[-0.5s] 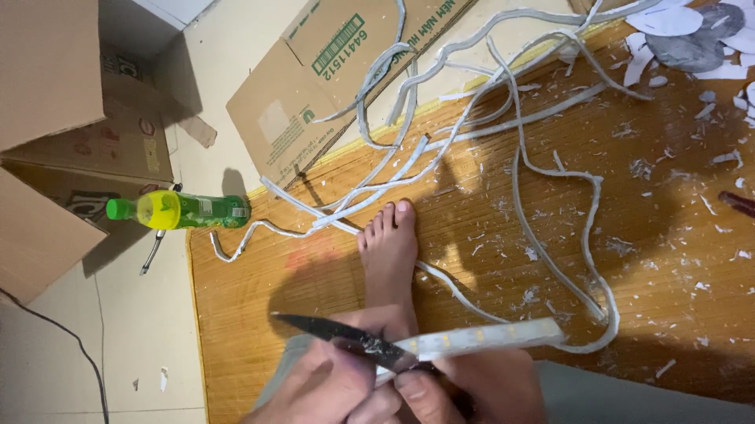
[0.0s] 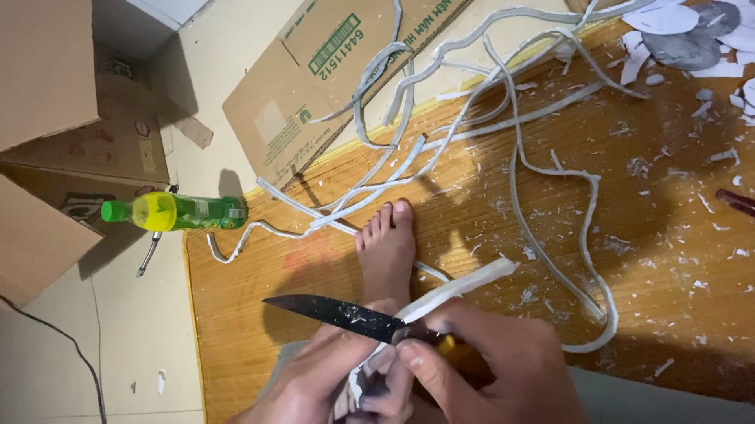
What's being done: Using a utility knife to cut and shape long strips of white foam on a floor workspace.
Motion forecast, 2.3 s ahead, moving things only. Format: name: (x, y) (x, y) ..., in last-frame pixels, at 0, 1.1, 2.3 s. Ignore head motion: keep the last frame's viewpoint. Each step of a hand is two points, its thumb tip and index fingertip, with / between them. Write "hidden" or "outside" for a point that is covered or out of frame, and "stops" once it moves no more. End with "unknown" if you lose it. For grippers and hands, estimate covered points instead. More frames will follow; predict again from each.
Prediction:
black-bladed knife with yellow handle: (389, 327) (394, 338) (412, 354)
short white foam strip: (431, 304) (445, 311) (424, 333)
left hand: (396, 376)/(408, 333) (388, 341)/(407, 342) (410, 377)/(423, 331)
right hand: (419, 364)/(426, 352) (434, 367)/(447, 337) (433, 380)/(434, 265)

